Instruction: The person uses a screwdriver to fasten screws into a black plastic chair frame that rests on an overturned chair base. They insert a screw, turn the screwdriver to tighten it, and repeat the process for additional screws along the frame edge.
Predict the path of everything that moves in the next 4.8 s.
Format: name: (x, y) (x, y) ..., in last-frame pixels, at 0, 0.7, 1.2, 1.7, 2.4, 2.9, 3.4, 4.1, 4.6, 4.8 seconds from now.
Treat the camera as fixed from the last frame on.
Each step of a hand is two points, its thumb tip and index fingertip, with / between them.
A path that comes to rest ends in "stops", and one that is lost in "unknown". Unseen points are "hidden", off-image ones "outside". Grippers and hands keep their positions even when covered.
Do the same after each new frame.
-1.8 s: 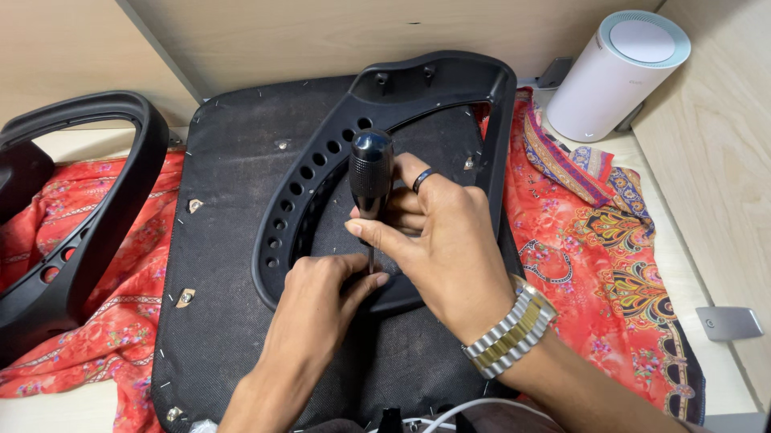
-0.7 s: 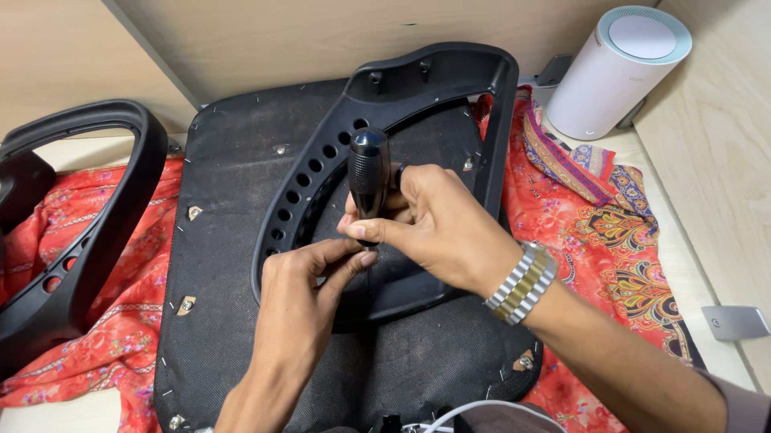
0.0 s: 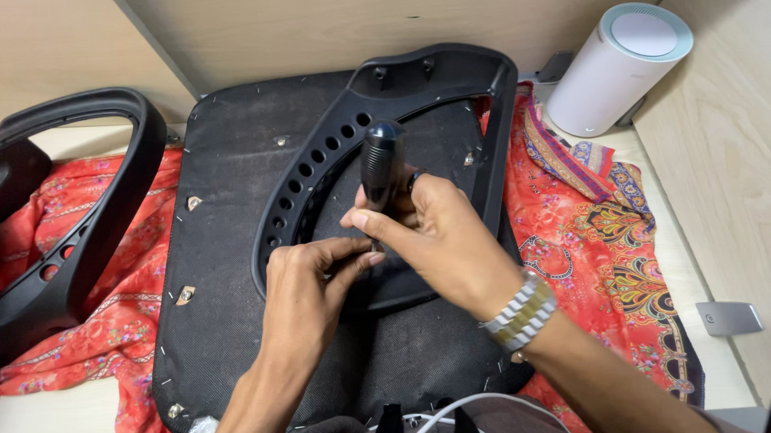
black-handled screwdriver: (381, 174) (394, 183) (369, 172) (389, 169) (385, 172) (376, 162) (402, 163) (378, 163) (360, 166) (364, 164)
black plastic armrest frame with holes: (337, 144) (315, 164) (321, 159) (337, 139) (330, 149) (333, 136) (339, 136) (331, 140) (332, 134) (333, 134)
left hand: (373, 257)/(373, 237) (379, 259)/(379, 243) (377, 259)/(373, 249) (374, 262)/(375, 252) (378, 257)/(377, 262) (376, 260)/(377, 256) (378, 266)/(383, 246) (383, 261)/(377, 253) (377, 266)/(371, 257) (376, 268)/(371, 256)
right hand: (355, 217)/(356, 207) (351, 188)/(374, 186) (319, 191)/(373, 197) (342, 155)/(373, 187) (336, 174)/(380, 180) (326, 159)/(367, 184) (359, 138)/(375, 175) (320, 175)/(358, 184) (307, 173)/(353, 189) (309, 164)/(354, 191)

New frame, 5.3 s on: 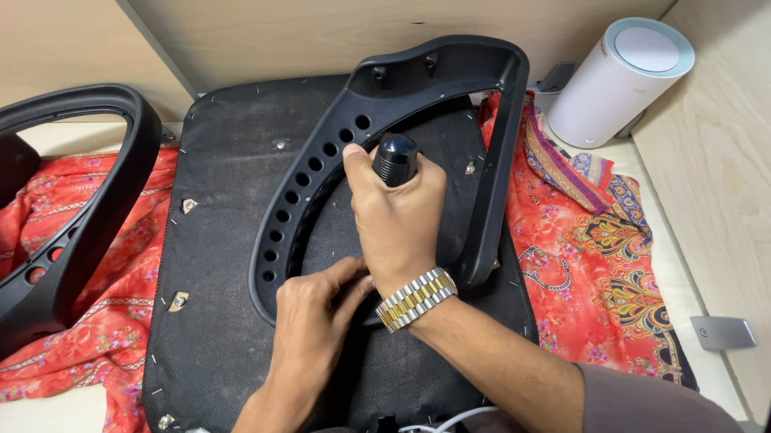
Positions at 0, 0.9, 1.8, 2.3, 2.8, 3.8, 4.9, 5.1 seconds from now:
black-handled screwdriver: (393, 177) (366, 189) (381, 181) (354, 192) (345, 194) (356, 190) (358, 194) (365, 189)
left hand: (372, 280)/(370, 267) (378, 281)/(373, 278) (377, 281)/(371, 267) (377, 286)/(366, 278) (379, 290)/(364, 283) (375, 290)/(367, 280) (378, 297)/(351, 314) (377, 296)/(352, 307)
right hand: (350, 147)/(361, 184) (309, 202)/(363, 203) (326, 169)/(372, 191) (312, 215)/(365, 207) (308, 226)/(359, 213) (307, 194)/(346, 216) (311, 207)/(356, 221) (317, 197)/(349, 216)

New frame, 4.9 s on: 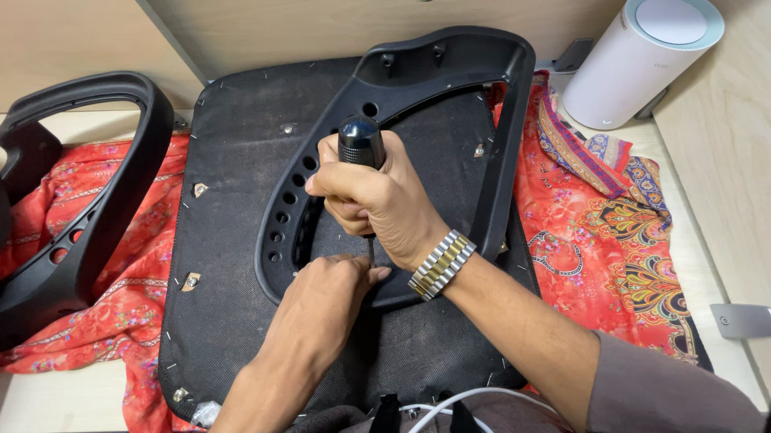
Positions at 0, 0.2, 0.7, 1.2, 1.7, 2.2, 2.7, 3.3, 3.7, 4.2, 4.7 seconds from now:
black-handled screwdriver: (363, 166) (370, 162) (398, 158) (413, 162) (382, 167) (368, 167) (369, 173) (405, 173) (415, 162) (379, 162) (369, 165)
left hand: (384, 275)/(358, 291) (383, 273)/(359, 284) (378, 273)/(366, 278) (382, 267)/(361, 273) (382, 268)/(365, 269) (376, 277)/(363, 276) (365, 280)/(362, 271) (367, 284)/(364, 268) (372, 271)/(374, 247) (376, 270)/(367, 258) (378, 293)/(364, 263)
right hand: (316, 179)/(360, 194) (322, 170)/(353, 188) (355, 147)/(373, 181) (366, 149)/(388, 177) (319, 185)/(378, 189) (319, 181)/(374, 196) (320, 175)/(347, 201) (369, 157)/(373, 194) (369, 147)/(394, 179) (320, 172)/(377, 178) (321, 170)/(368, 190)

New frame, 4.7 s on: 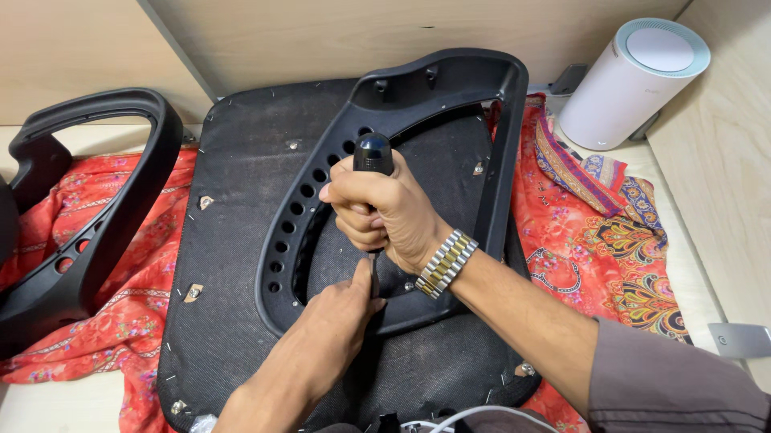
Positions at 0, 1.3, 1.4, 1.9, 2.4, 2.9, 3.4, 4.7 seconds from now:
black-handled screwdriver: (373, 183) (372, 198) (367, 200) (384, 193) (459, 196) (563, 246) (537, 294) (572, 279)
black plastic armrest frame with holes: (337, 150) (337, 157) (338, 156) (339, 156) (341, 160) (342, 163) (326, 155) (323, 160)
left hand: (380, 306)/(367, 277) (382, 308)/(367, 265) (384, 303)/(366, 273) (369, 309)/(369, 282) (389, 300)/(372, 299) (380, 298)/(378, 292) (348, 275)/(354, 250) (228, 282)/(222, 274)
right hand: (328, 188)/(372, 207) (331, 223)/(381, 231) (326, 222)/(373, 236) (340, 196)/(367, 224) (431, 154)/(456, 184) (577, 180)/(597, 220) (582, 241)/(598, 268) (647, 257)/(620, 272)

